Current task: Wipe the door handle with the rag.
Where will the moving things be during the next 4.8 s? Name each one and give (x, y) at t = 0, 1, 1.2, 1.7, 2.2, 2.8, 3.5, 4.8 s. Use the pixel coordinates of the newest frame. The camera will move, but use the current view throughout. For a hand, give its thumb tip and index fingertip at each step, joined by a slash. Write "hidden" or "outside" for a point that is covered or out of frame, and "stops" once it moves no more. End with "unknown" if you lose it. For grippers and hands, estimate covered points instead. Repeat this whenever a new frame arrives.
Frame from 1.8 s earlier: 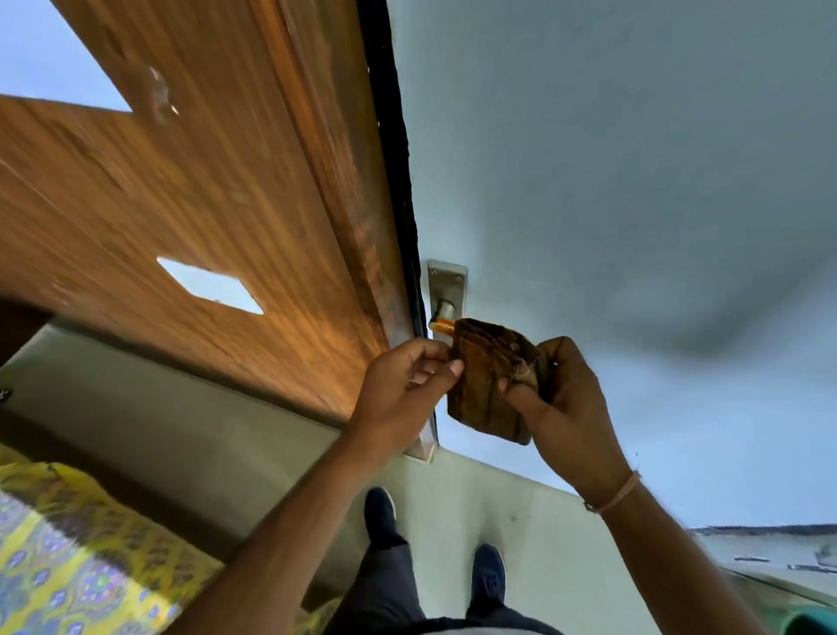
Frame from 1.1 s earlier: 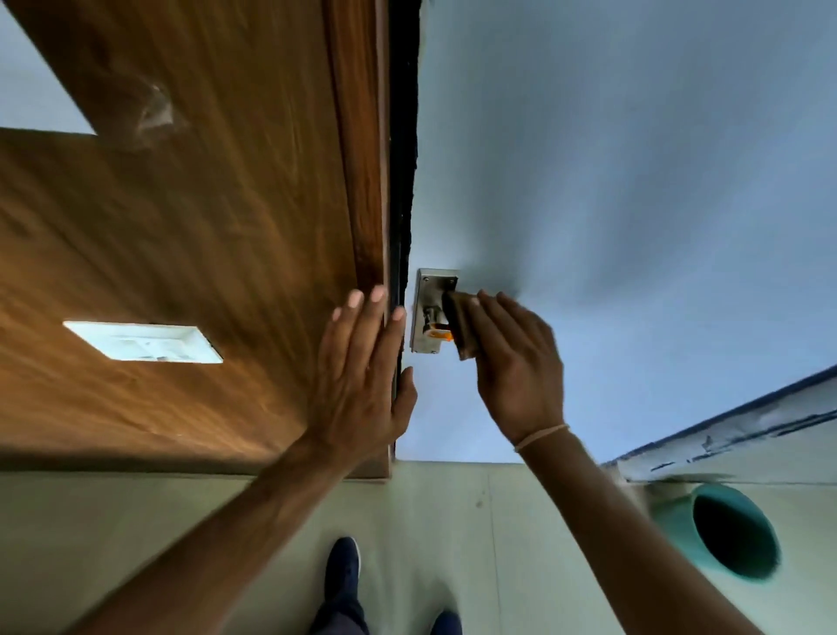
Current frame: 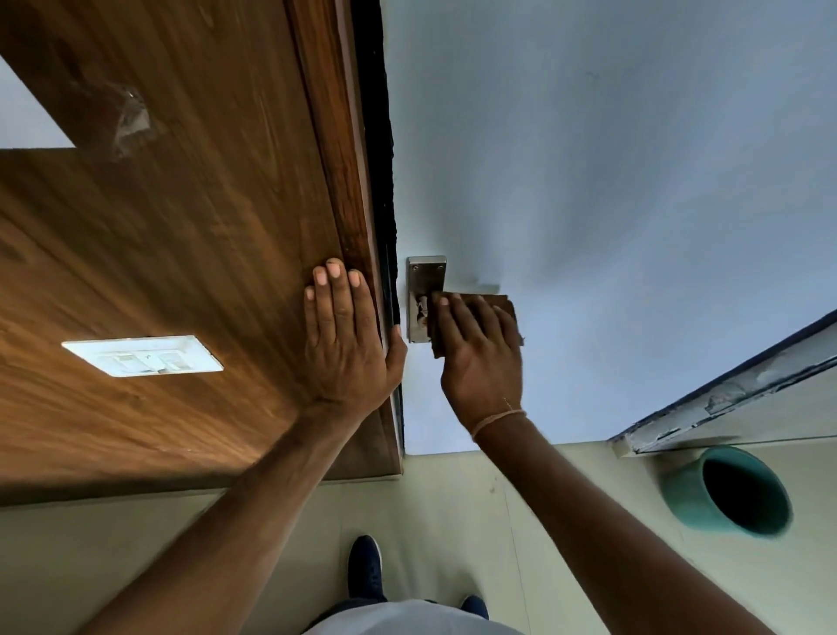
folded brown rag: (471, 318) (467, 322) (463, 322) (446, 317) (460, 309) (469, 311) (529, 322) (452, 340)
left hand: (390, 318)/(344, 272) (384, 322)/(343, 274) (382, 321)/(342, 273) (378, 320)/(340, 272) (374, 323)/(341, 273) (376, 325)/(339, 274) (388, 325)/(341, 276) (384, 331)/(345, 278)
right hand: (460, 342)/(453, 300) (457, 351)/(445, 306) (456, 350)/(444, 304) (445, 341)/(424, 313) (473, 336)/(439, 328) (476, 342)/(443, 332) (526, 350)/(500, 340) (431, 366)/(438, 326)

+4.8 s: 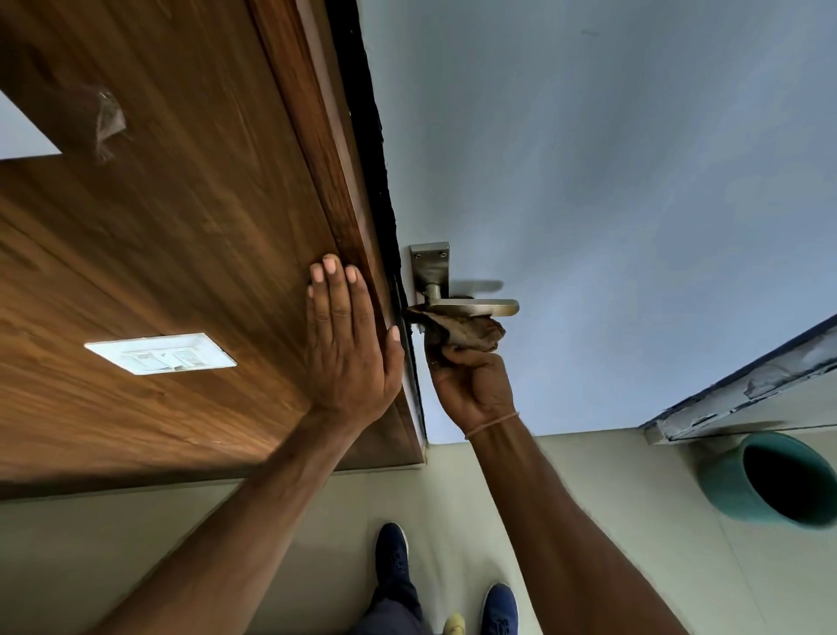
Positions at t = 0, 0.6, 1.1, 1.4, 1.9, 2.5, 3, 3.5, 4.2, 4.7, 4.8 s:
folded brown rag: (458, 329) (456, 318) (464, 311) (505, 305) (505, 306) (510, 302) (499, 299) (459, 313) (436, 331) (438, 333) (429, 331)
right hand: (438, 356)/(442, 315) (433, 325)/(443, 304) (437, 324)/(444, 303) (480, 313)/(496, 298) (477, 314)/(493, 300) (490, 302)/(496, 291) (506, 314)/(499, 294) (482, 317)/(460, 295) (460, 336)/(443, 298) (455, 330)/(429, 313) (433, 333)/(418, 324)

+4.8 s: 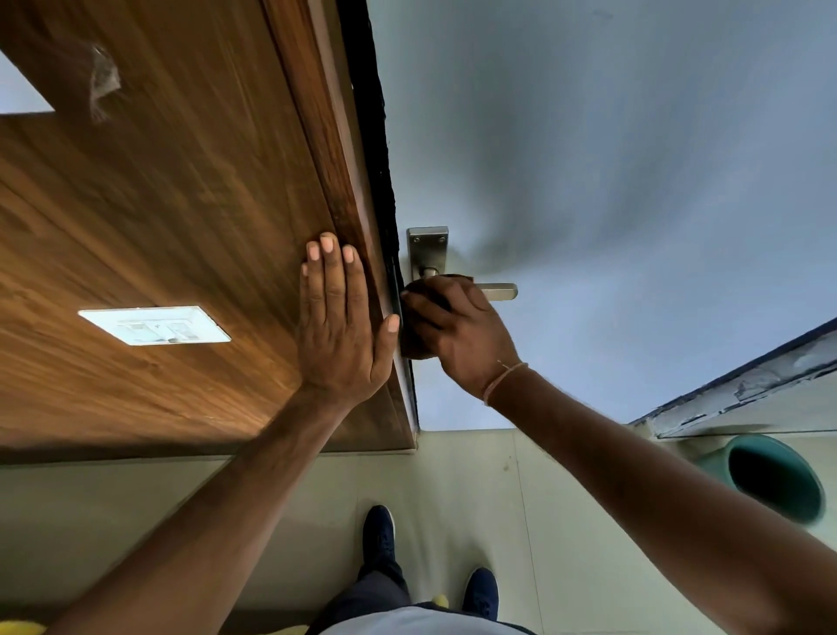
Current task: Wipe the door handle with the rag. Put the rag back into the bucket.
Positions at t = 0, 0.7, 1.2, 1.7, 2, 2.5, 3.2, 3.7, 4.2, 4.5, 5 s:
folded brown rag: (425, 316) (452, 296) (475, 313) (443, 305) (467, 290) (482, 305) (554, 350) (778, 489) outside outside outside
left hand: (388, 309)/(342, 249) (392, 305)/(343, 246) (393, 304)/(343, 247) (396, 304)/(343, 248) (393, 305)/(342, 248) (392, 306)/(343, 248) (499, 337)/(502, 281) (756, 434)/(729, 455) outside outside outside
right hand: (428, 318)/(414, 308) (477, 308)/(458, 270) (465, 323)/(462, 298) (441, 322)/(429, 300) (469, 318)/(461, 297) (516, 313)/(493, 274) (591, 320)/(549, 317) (824, 494)/(790, 459) outside outside outside

